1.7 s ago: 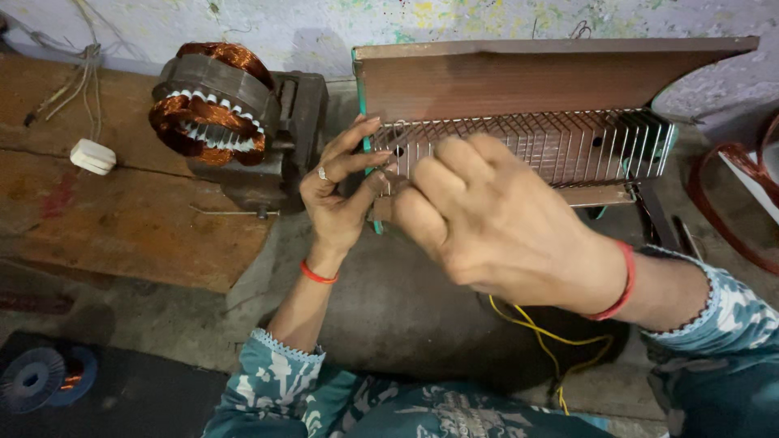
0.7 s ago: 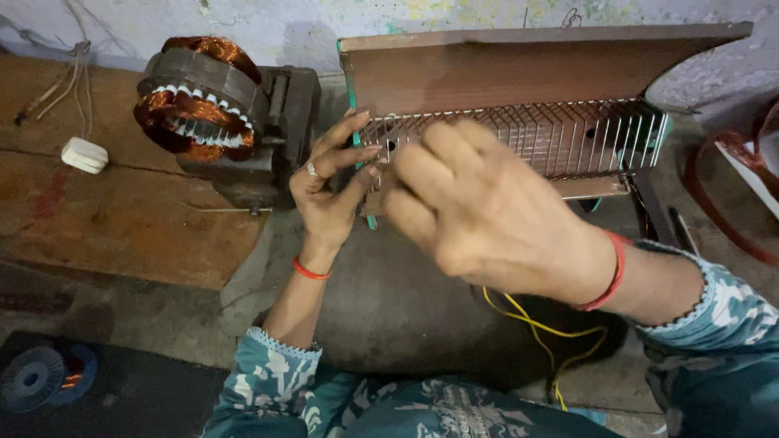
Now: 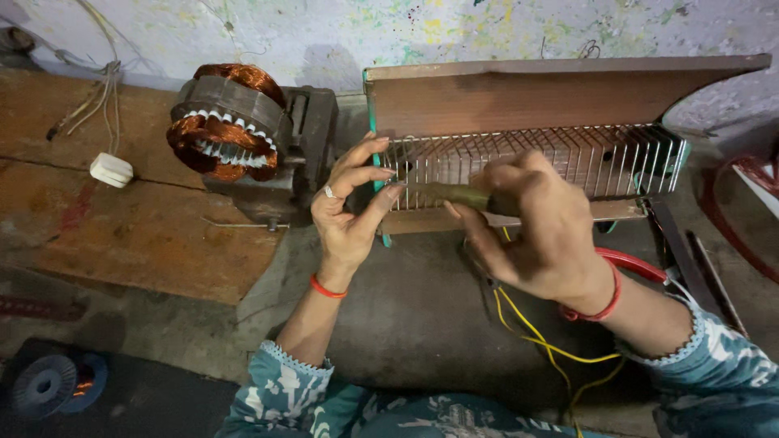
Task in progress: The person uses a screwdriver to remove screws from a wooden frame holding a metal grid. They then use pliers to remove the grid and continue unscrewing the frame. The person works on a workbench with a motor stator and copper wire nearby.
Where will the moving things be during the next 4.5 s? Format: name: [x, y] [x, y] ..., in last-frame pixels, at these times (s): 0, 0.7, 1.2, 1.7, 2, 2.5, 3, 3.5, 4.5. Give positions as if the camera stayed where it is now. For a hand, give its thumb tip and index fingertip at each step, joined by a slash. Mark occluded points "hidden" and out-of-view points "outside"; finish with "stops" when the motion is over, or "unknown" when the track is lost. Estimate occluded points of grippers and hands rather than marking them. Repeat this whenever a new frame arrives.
yellow-green tester screwdriver: [460, 195] [417, 208] [410, 210] [403, 211] [406, 213] [438, 197] [471, 181] [423, 222] [428, 221]
right hand: [458, 201]/[491, 183] [414, 232]/[432, 216] [416, 286]/[404, 255] [434, 277]/[430, 243] [417, 276]/[408, 222] [438, 278]/[430, 239] [482, 208]/[470, 175] [452, 252]/[448, 233] [436, 237]/[455, 229]

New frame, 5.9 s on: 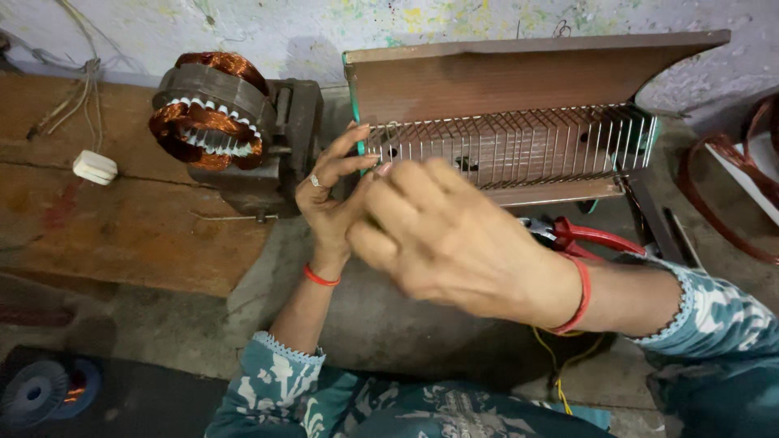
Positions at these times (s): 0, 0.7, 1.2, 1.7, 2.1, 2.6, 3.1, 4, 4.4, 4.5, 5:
right hand: [393, 246]/[374, 213] [424, 246]/[398, 207] [410, 242]/[407, 206] [416, 210]/[415, 183] [414, 255]/[408, 225] [417, 238]/[406, 198] [424, 214]/[405, 167] [406, 234]/[398, 209] [420, 225]/[416, 187] [421, 230]/[418, 193] [411, 228]/[399, 202]

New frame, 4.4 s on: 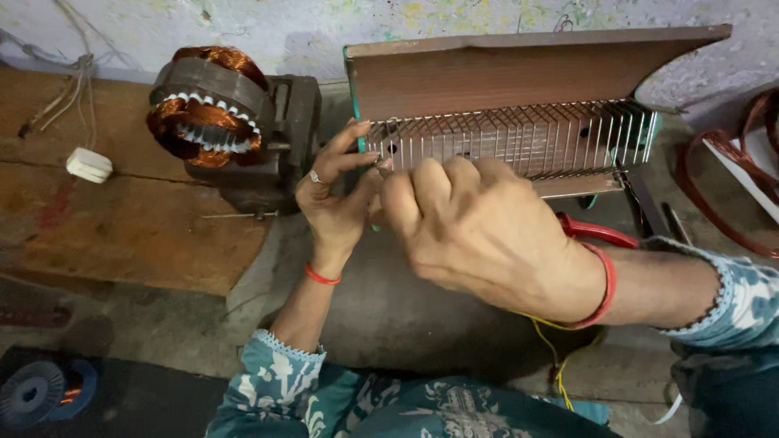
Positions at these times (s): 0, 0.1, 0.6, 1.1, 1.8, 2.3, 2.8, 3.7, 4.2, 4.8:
yellow-green tester screwdriver: hidden hidden hidden hidden hidden [533, 101] [527, 122] stops
left hand: [378, 171]/[372, 156] [380, 170]/[373, 155] [382, 169]/[377, 151] [382, 171]/[376, 154] [381, 171]/[376, 154] [384, 166]/[380, 153] [378, 159]/[379, 149] [378, 168]/[367, 170] [391, 160]/[367, 158] [382, 158]/[367, 155]
right hand: [421, 221]/[418, 183] [422, 226]/[419, 189] [413, 224]/[401, 197] [415, 229]/[405, 198] [423, 252]/[414, 218] [556, 116]/[576, 100] [559, 128]/[574, 119] [553, 135]/[570, 121] stops

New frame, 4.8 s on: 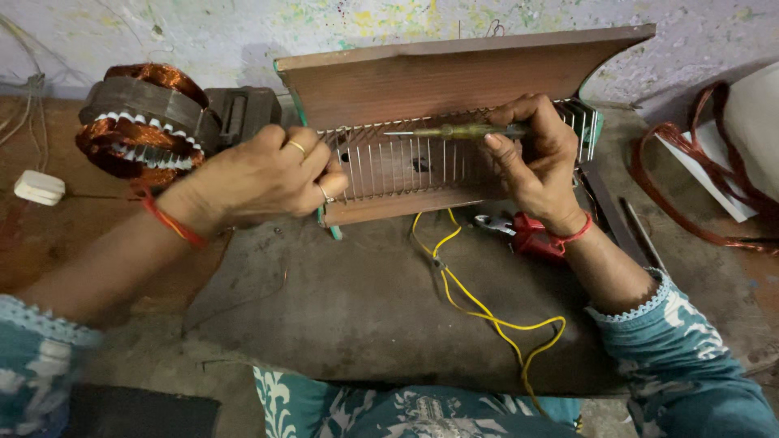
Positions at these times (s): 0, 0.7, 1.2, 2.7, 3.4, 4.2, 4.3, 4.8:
left hand: [323, 169]/[307, 167] [319, 171]/[309, 178] [328, 172]/[312, 172] [324, 168]/[295, 171] [313, 174]/[292, 175] [330, 162]/[306, 175] stops
right hand: [486, 135]/[500, 125] [480, 139]/[495, 127] [479, 139]/[493, 126] [480, 140]/[493, 127] [480, 140]/[492, 126] [478, 139]/[491, 125] [478, 141]/[490, 126] [474, 142]/[481, 124]

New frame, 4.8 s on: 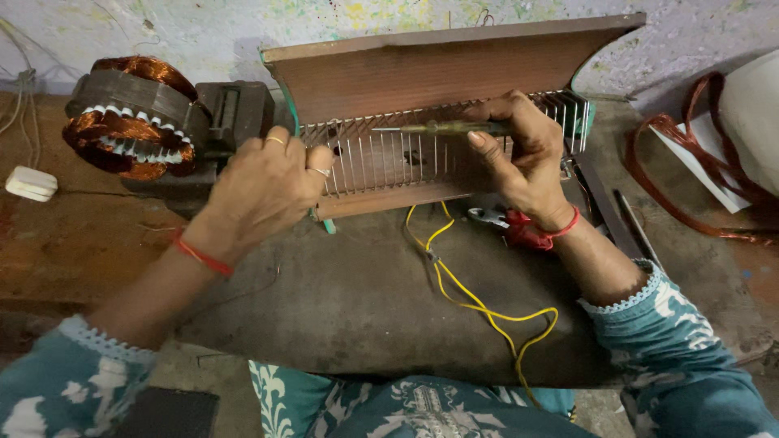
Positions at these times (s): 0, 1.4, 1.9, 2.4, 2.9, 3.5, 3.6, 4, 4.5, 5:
left hand: [317, 163]/[297, 170] [315, 163]/[296, 164] [326, 157]/[303, 171] [312, 176]/[310, 161] [310, 169]/[294, 166] [326, 170]/[298, 166] [316, 177]/[303, 166] [325, 160]/[298, 169] [309, 174]/[301, 165] [325, 152]/[296, 174]

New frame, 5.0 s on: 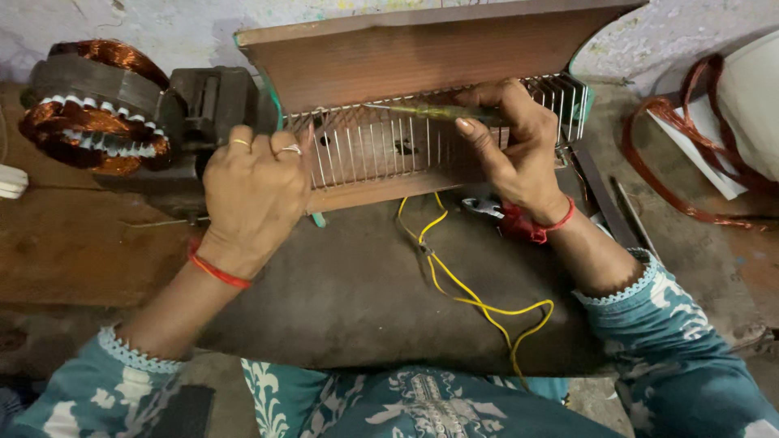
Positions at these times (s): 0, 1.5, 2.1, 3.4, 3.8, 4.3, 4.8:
yellow-green tester screwdriver: [438, 112] [431, 100] [457, 94] [463, 85] [456, 85] [460, 80] [471, 84]
metal wire grid: [435, 139] [435, 139] [435, 139] [430, 132] [434, 129] [434, 130] [454, 123]
left hand: [313, 138]/[282, 162] [487, 239]/[483, 233] [485, 242]/[484, 232] [260, 81]/[265, 70] [273, 80]/[251, 53] [259, 93]/[286, 78] [266, 95]/[289, 91]
right hand: [460, 121]/[468, 104] [465, 110]/[470, 96] [496, 109]/[497, 103] [490, 160]/[492, 89] [469, 171]/[465, 85] [476, 167]/[455, 91] [487, 160]/[469, 96]

